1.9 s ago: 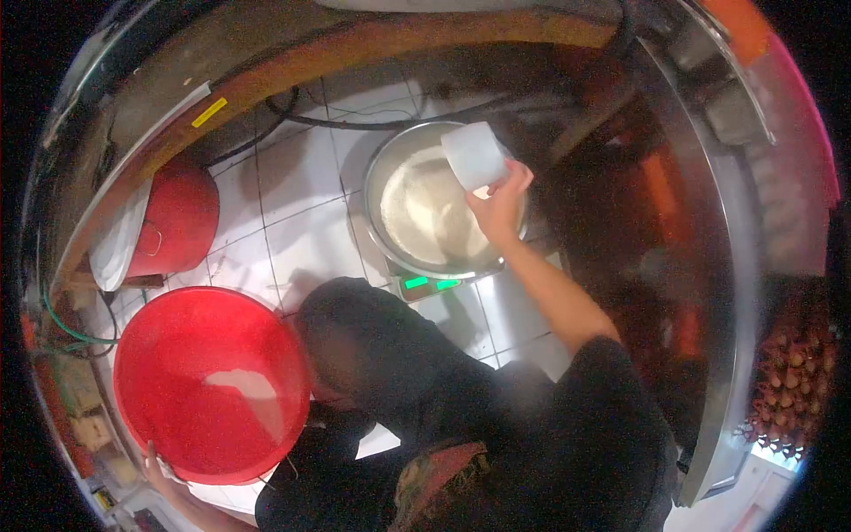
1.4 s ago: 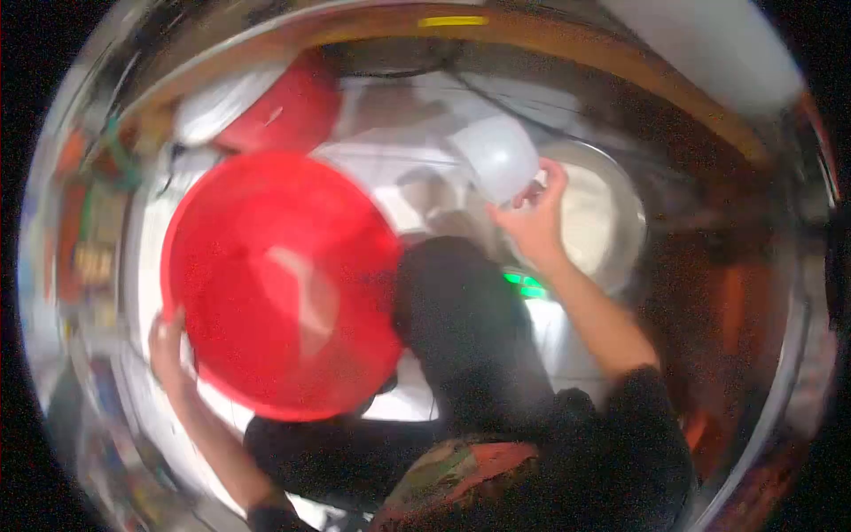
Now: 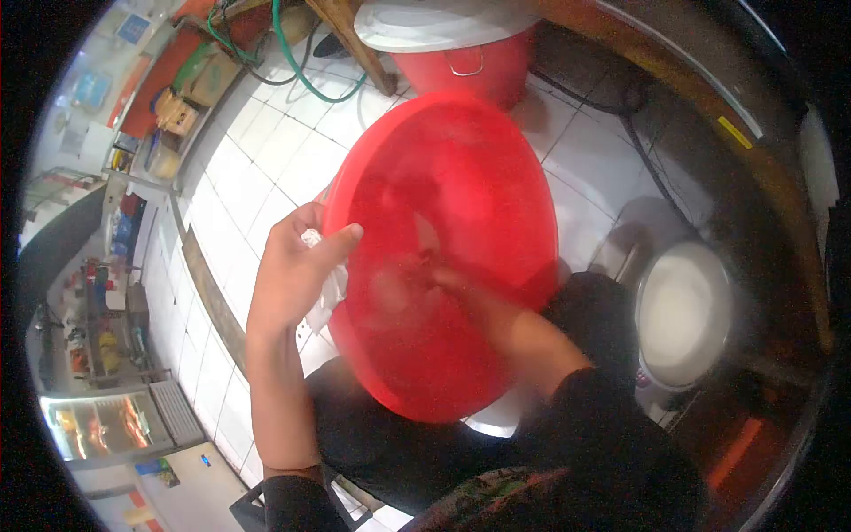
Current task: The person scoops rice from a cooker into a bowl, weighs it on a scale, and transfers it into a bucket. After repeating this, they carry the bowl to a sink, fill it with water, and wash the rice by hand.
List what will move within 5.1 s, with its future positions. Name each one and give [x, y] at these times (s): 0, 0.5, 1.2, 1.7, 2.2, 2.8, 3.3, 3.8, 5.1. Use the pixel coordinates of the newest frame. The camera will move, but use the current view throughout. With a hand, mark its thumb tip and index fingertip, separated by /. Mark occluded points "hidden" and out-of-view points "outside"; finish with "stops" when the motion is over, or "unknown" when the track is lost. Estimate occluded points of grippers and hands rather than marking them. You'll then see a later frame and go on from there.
translucent plastic measuring cup: [396, 289] [551, 234] [723, 336] [731, 355] [731, 352] [521, 226] [446, 213] [465, 253] [655, 195]
red plastic bucket: [439, 255] [438, 253] [408, 244] [394, 220] [387, 210] [416, 226] [449, 233] [437, 223] [582, 159]
white paper tissue: [326, 287] [331, 289] [281, 268] [270, 230] [279, 231] [325, 251] [326, 262] [299, 240] [440, 115]
left hand: [358, 229]/[347, 233] [361, 228]/[351, 226] [315, 209]/[294, 189] [298, 178]/[288, 165] [305, 184]/[287, 166] [352, 190]/[347, 188] [357, 197]/[347, 198] [319, 188]/[317, 192] [442, 87]/[448, 98]
right hand: [408, 277]/[399, 263] [596, 233]/[582, 228] [715, 346]/[737, 342] [723, 363]/[740, 359] [732, 363]/[735, 361] [524, 248]/[553, 201] [439, 244]/[453, 213] [486, 231]/[506, 214] [661, 240]/[698, 218]

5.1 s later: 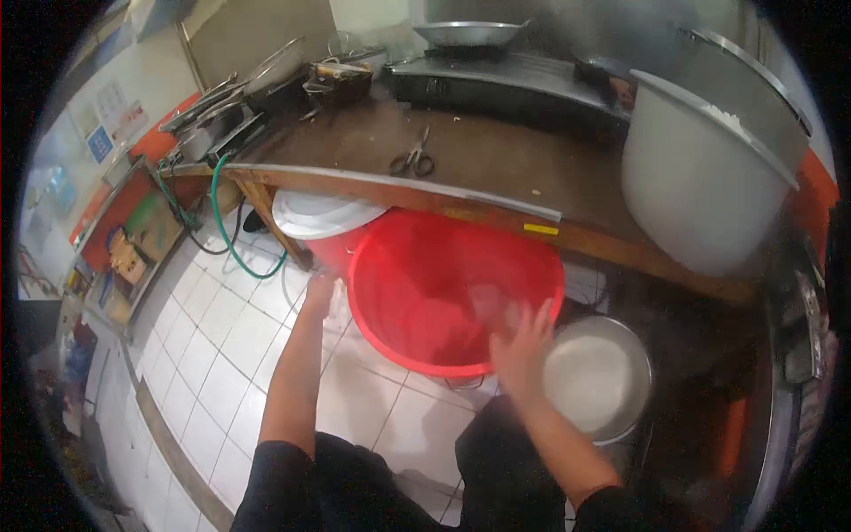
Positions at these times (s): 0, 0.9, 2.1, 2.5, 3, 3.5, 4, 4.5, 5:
red plastic bucket: [455, 295] [465, 277] [503, 300] [503, 300] [503, 300] [503, 300] [503, 300] [503, 300] hidden
white bucket lid: [326, 214] [325, 210] [485, 263] [489, 263] [489, 263] [489, 263] [489, 263] [489, 263] hidden
white paper tissue: [336, 290] [343, 237] [423, 297] [472, 316] [573, 381] [561, 342] [704, 329] hidden [598, 46]
white paper tissue: hidden hidden hidden hidden hidden hidden [719, 344] hidden [818, 172]
left hand: [335, 268]/[341, 275] [328, 216]/[334, 214] [423, 272]/[425, 278] [466, 294]/[469, 304] [578, 359]/[567, 360] [562, 348]/[555, 326] [692, 361]/[669, 342] unknown
right hand: [505, 333]/[530, 304] [523, 285]/[535, 275] [541, 278]/[573, 267] [540, 337]/[543, 328] [587, 370]/[570, 358] [580, 344]/[562, 347] [758, 357]/[720, 347] unknown

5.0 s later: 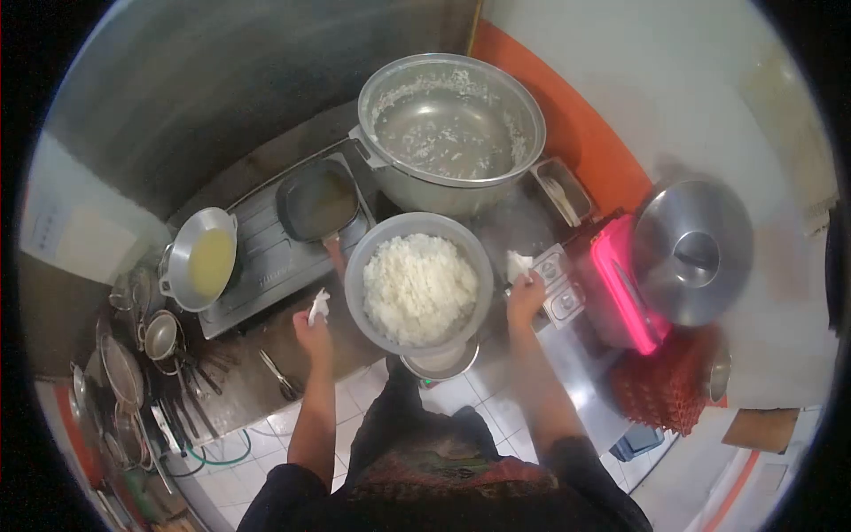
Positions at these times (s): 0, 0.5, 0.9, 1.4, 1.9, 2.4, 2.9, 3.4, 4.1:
white paper tissue: [319, 307] [343, 286] [346, 285] [347, 286] [340, 289] [346, 293] [350, 295] [335, 303] hidden
white paper tissue: [519, 265] [485, 251] [480, 247] [479, 246] [490, 242] [492, 253] [479, 254] hidden hidden
left hand: [319, 314]/[312, 313] [342, 293]/[341, 294] [346, 289]/[340, 282] [350, 290]/[342, 281] [342, 290]/[335, 284] [347, 294]/[342, 287] [347, 295]/[344, 288] [328, 298]/[328, 296] [403, 400]/[398, 402]
right hand: [522, 276]/[530, 271] [494, 255]/[494, 255] [485, 251]/[489, 251] [481, 249]/[487, 243] [488, 246]/[492, 246] [497, 253]/[494, 257] [487, 259]/[489, 254] [529, 289]/[533, 280] [477, 384]/[481, 387]

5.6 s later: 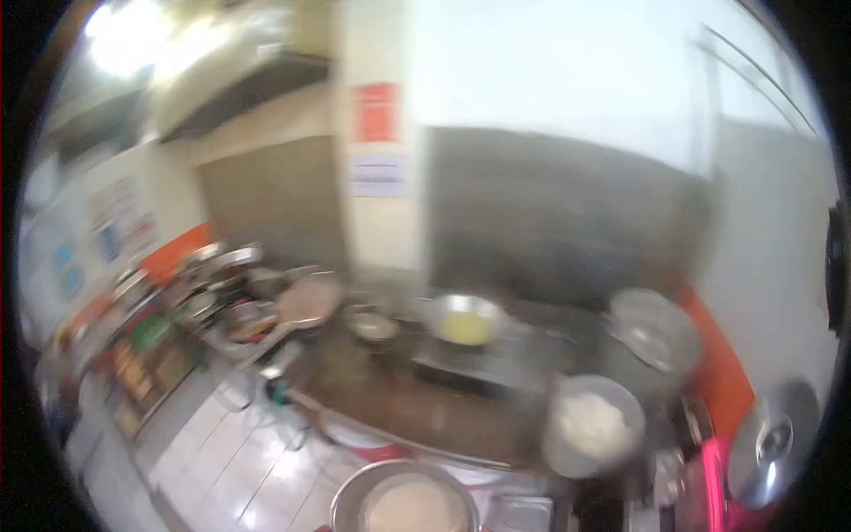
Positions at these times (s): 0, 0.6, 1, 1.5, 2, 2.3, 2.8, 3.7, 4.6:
steel bowl of raw rice: [404, 503] [144, 481] hidden hidden hidden hidden hidden hidden hidden
left hand: outside [148, 513]/[153, 513] unknown
right hand: outside/[487, 528] [195, 468]/[197, 468] [114, 447]/[115, 449] [71, 425]/[73, 428] unknown

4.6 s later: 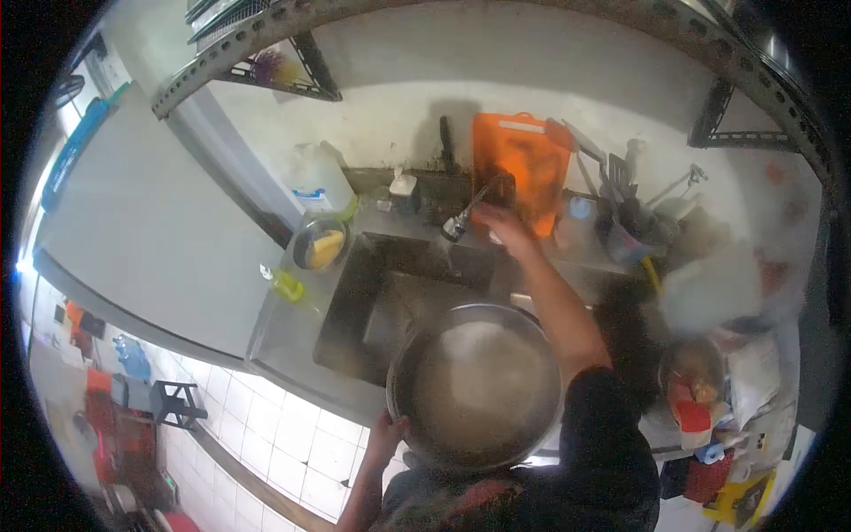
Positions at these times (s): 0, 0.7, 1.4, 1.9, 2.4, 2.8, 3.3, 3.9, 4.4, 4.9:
steel bowl of raw rice: [475, 387] [477, 390] [475, 390] [440, 393] [440, 393] hidden hidden hidden hidden hidden
white paper tissue: hidden hidden hidden hidden outside [199, 504] hidden hidden hidden hidden
white paper tissue: [496, 235] [532, 260] [536, 266] [474, 345] [249, 518] [189, 460] [144, 468] [120, 470] [109, 480] [106, 476]
left hand: [409, 417]/[404, 414] [400, 427]/[401, 433] [386, 426]/[389, 434] [337, 449]/[344, 454] outside [200, 507]/[198, 504] unknown
right hand: [478, 213]/[475, 213] [504, 243]/[505, 240] [512, 244]/[509, 239] [466, 315]/[461, 301] [249, 518]/[245, 512] [187, 462]/[188, 455] unknown

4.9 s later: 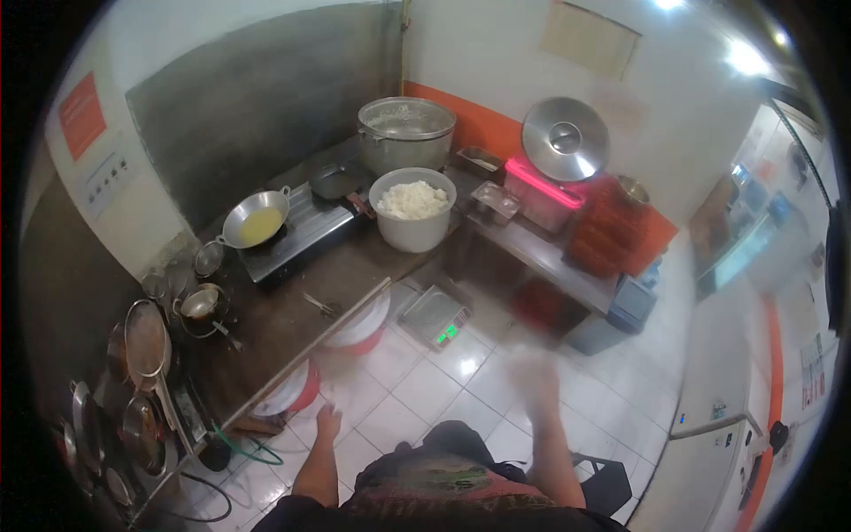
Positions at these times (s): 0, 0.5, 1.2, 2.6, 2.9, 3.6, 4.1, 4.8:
grey pot of cooked rice: [412, 207] [412, 207] [412, 203] [417, 237] [465, 259] [594, 322] [668, 348] [706, 297]
white paper tissue: hidden [378, 242] [372, 205] [379, 206] [434, 222] [590, 272] [678, 302] [707, 268]
white paper tissue: [524, 357] [497, 215] [447, 171] [459, 240] [503, 271] [621, 362] [679, 381] hidden
left hand: [340, 413]/[334, 408] [376, 240]/[372, 238] [374, 205]/[372, 209] [377, 206]/[376, 206] unknown
right hand: [523, 366]/[530, 357] [496, 216]/[500, 216] [449, 168]/[450, 175] [456, 236]/[465, 238] unknown

